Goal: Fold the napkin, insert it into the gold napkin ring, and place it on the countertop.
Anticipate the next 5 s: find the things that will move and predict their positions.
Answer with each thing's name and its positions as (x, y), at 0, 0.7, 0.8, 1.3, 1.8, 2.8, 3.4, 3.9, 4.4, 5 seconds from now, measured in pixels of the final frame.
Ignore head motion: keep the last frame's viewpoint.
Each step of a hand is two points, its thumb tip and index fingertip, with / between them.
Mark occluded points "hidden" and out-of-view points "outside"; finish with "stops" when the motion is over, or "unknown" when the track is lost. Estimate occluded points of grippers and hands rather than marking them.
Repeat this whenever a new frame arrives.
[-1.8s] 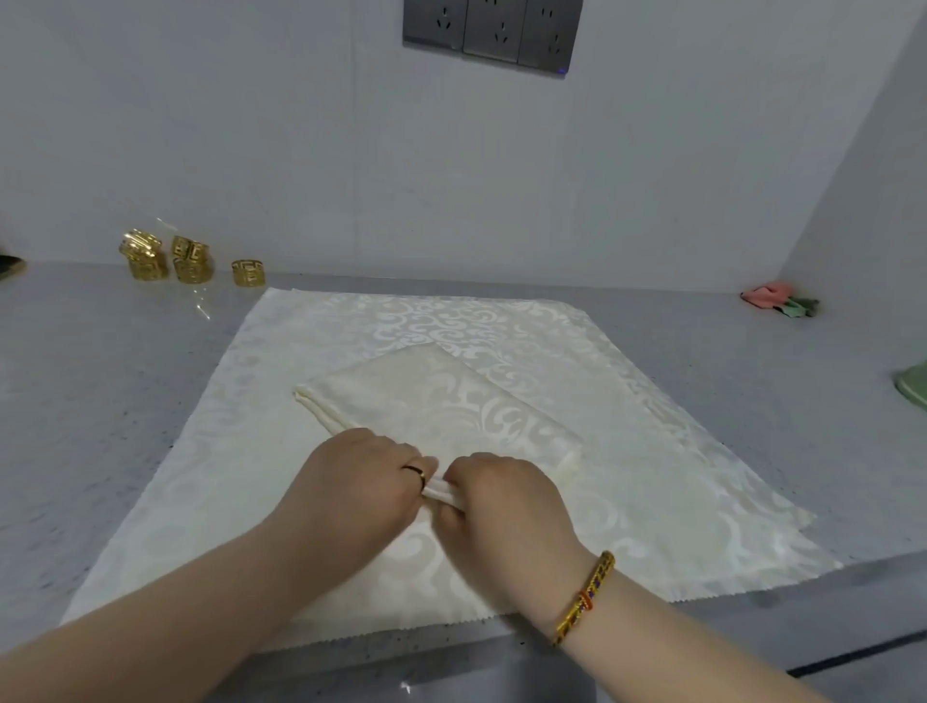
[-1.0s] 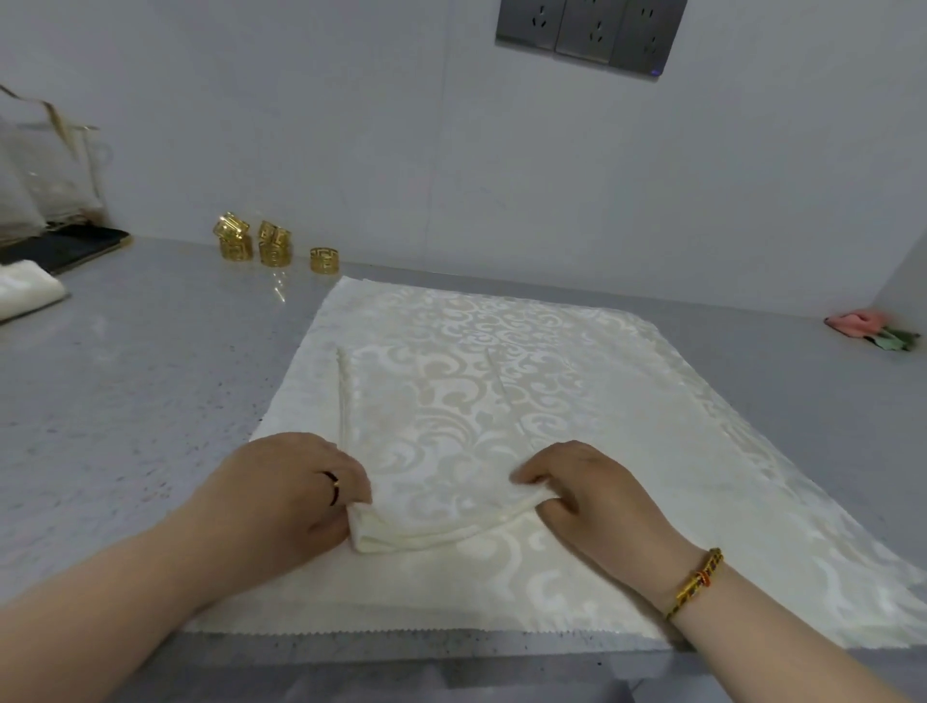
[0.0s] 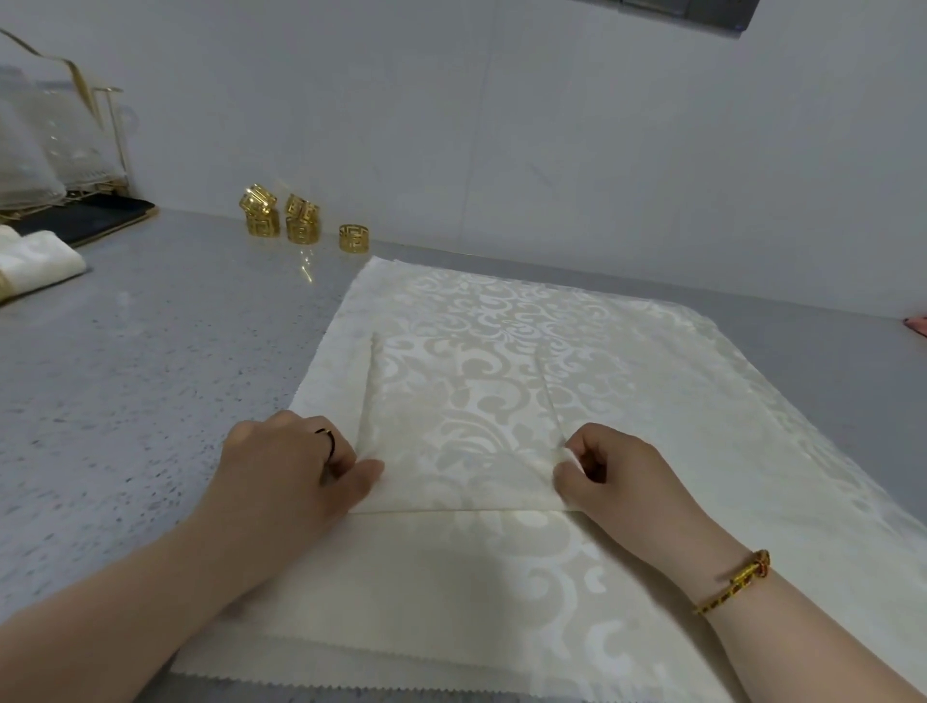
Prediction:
cream damask napkin: (458, 432) (461, 430) (461, 427) (460, 410) (458, 408) (460, 420) (458, 411) (460, 436) (460, 427) (469, 429)
left hand: (389, 425)/(353, 467) (416, 486)/(378, 488) (400, 503)/(410, 462) (388, 421)/(322, 433) (392, 402)/(371, 376) (392, 396)/(395, 380) (405, 429)/(421, 399) (406, 402)/(408, 383) (417, 377)/(420, 374) (446, 412)/(454, 403)
right hand: (552, 457)/(567, 470) (546, 498)/(521, 456) (542, 519)/(516, 451) (540, 415)/(535, 399) (529, 407)/(538, 393) (538, 404)/(537, 392) (530, 425)/(508, 397) (525, 425)/(538, 432) (523, 401)/(529, 401) (530, 462)/(531, 441)

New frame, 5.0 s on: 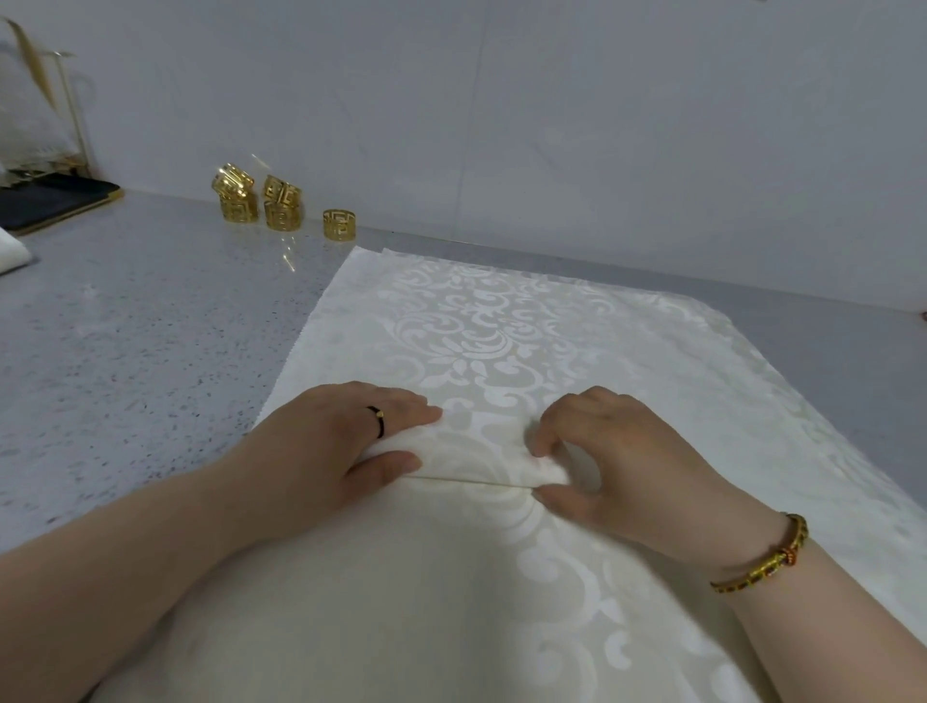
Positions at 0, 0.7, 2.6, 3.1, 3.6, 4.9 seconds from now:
cream damask napkin: (463, 452) (468, 451) (97, 355) (102, 363) (107, 371) (71, 352)
gold napkin ring: (339, 225) (339, 225) (339, 225) (331, 224) (340, 201) (462, 345)
left hand: (435, 439)/(446, 418) (431, 484)/(470, 395) (265, 304)/(273, 280) unknown
right hand: (534, 492)/(534, 465) (521, 443)/(547, 443) (373, 265)/(369, 254) (344, 221)/(342, 212) (345, 209)/(348, 217) (443, 350)/(459, 296)

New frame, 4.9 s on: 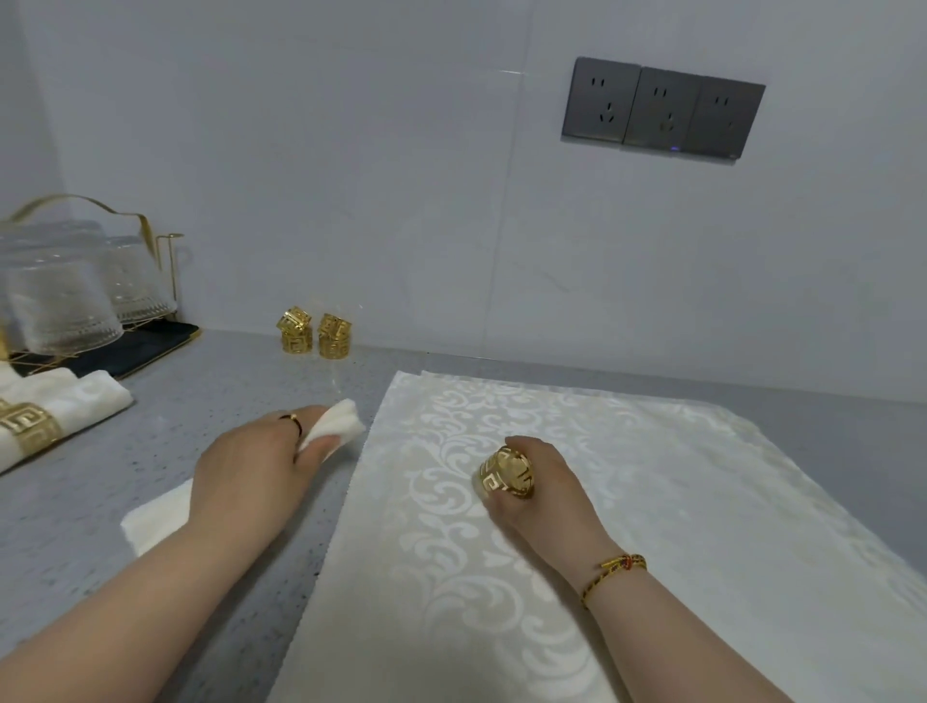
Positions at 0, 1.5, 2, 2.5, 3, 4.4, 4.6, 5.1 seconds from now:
cream damask napkin: (185, 504) (464, 548) (370, 566) (502, 546) (500, 564) outside outside outside
gold napkin ring: (505, 473) (501, 545) (484, 548) (465, 547) (464, 562) (79, 676) outside outside
left hand: (334, 403)/(340, 372) (473, 553)/(478, 487) (518, 566)/(486, 497) (484, 561)/(467, 495) (480, 589)/(476, 474) (184, 627)/(205, 515) outside outside
right hand: (490, 479)/(500, 426) (463, 564)/(493, 497) (488, 524)/(493, 537) (533, 511)/(548, 519) (500, 564)/(492, 488) (243, 612)/(229, 546) outside outside

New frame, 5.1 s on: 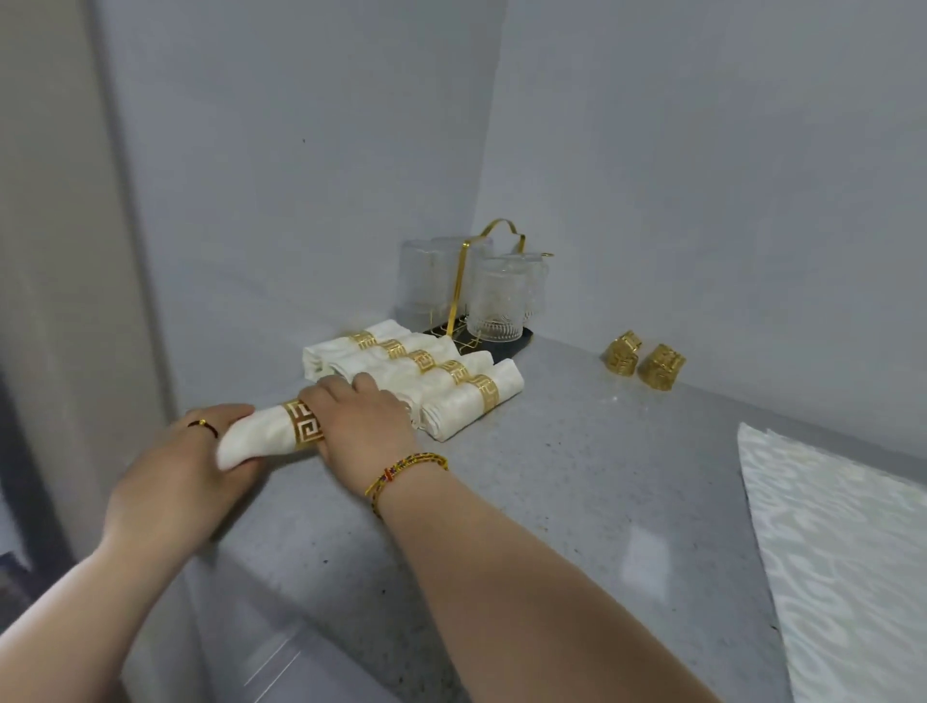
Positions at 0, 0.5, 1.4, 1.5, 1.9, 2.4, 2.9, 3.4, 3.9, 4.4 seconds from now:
cream damask napkin: (275, 429) (235, 409) (277, 385) (283, 384) (341, 424) hidden hidden hidden hidden hidden
gold napkin ring: (303, 420) (256, 403) (258, 392) (260, 394) (317, 434) hidden hidden hidden hidden hidden
cream damask napkin: (847, 565) (847, 565) (847, 565) (847, 565) (847, 565) outside outside outside outside outside
left hand: (258, 460)/(250, 411) (241, 442)/(221, 419) (253, 453)/(207, 403) (260, 483)/(229, 424) (679, 615)/(704, 607) outside outside outside (808, 537)/(854, 588) (819, 560)/(807, 597)
right hand: (319, 417)/(303, 383) (289, 413)/(263, 371) (341, 431)/(316, 380) (379, 441)/(354, 396) (716, 605)/(678, 539) outside outside outside outside unknown

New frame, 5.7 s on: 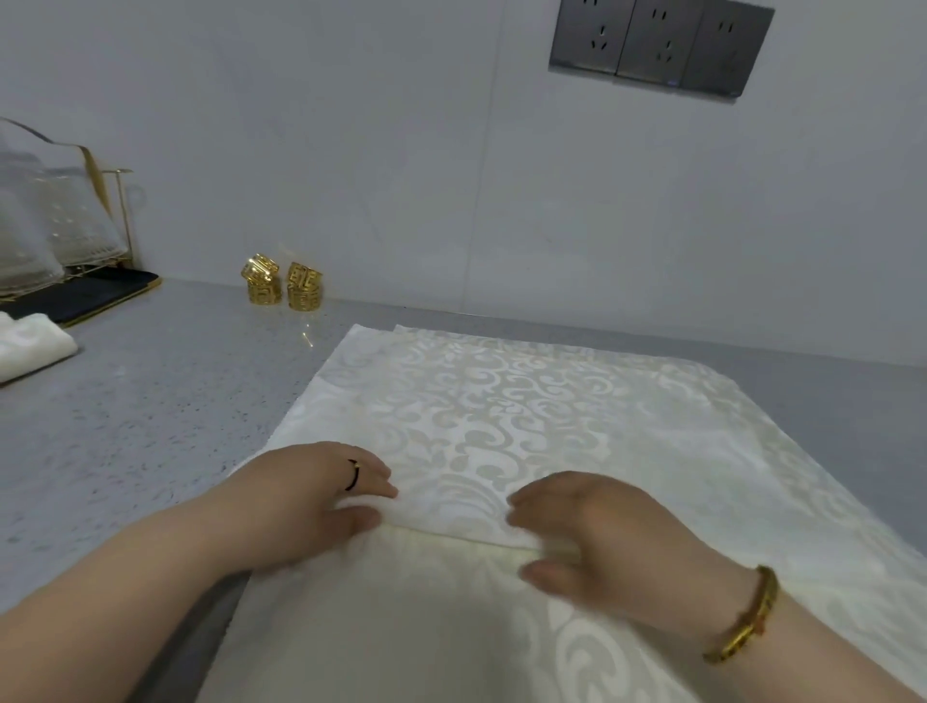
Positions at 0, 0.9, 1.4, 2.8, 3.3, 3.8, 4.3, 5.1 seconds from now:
cream damask napkin: (536, 449) (516, 515) (497, 511) (531, 511) (539, 513) (522, 531) (516, 509) (480, 495)
left hand: (399, 502)/(433, 493) (278, 701)/(379, 500) (352, 539)/(343, 564) outside/(382, 526) (341, 652)/(352, 676) (348, 629)/(320, 688) (448, 503)/(432, 435) (414, 555)/(447, 445)
right hand: (518, 566)/(510, 551) (509, 459)/(499, 460) (487, 441)/(500, 456) (840, 583)/(848, 571) (853, 594)/(853, 582) (885, 644)/(868, 612) (692, 468)/(692, 451) (539, 372)/(529, 372)

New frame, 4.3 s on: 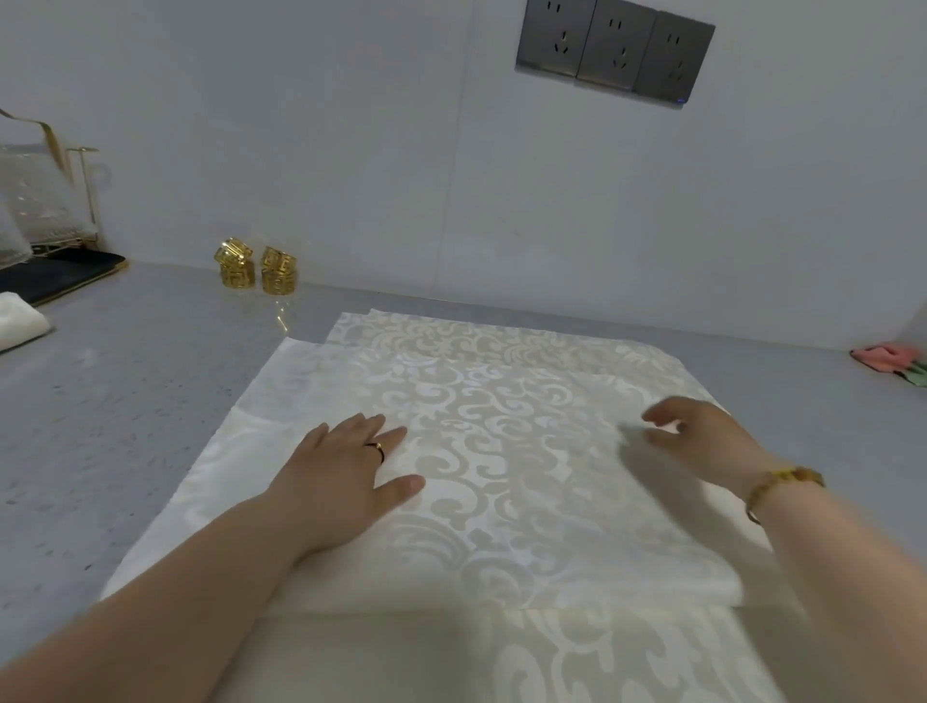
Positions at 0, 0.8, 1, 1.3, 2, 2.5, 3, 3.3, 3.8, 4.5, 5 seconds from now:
cream damask napkin: (485, 471) (447, 458) (459, 453) (476, 468) (510, 518) (484, 524) (482, 527) (490, 535) (529, 510) (518, 509) (498, 509)
left hand: (425, 464)/(409, 406) (399, 495)/(423, 414) (411, 504)/(426, 410) (350, 441)/(340, 319) (264, 560)/(267, 566) (237, 563)/(243, 568) (225, 601)/(266, 580) (219, 581)/(270, 558) (277, 548)/(287, 525) (237, 421)/(245, 430) (112, 491)/(124, 503)
right hand: (637, 430)/(638, 416) (506, 351)/(498, 351) (518, 329)/(511, 333) (545, 377)/(540, 377) (552, 591)/(536, 601) (739, 540)/(697, 515) (766, 574)/(737, 534) (799, 517)/(741, 489) (386, 486)/(402, 430) (383, 487)/(397, 429) (358, 512)/(367, 442)

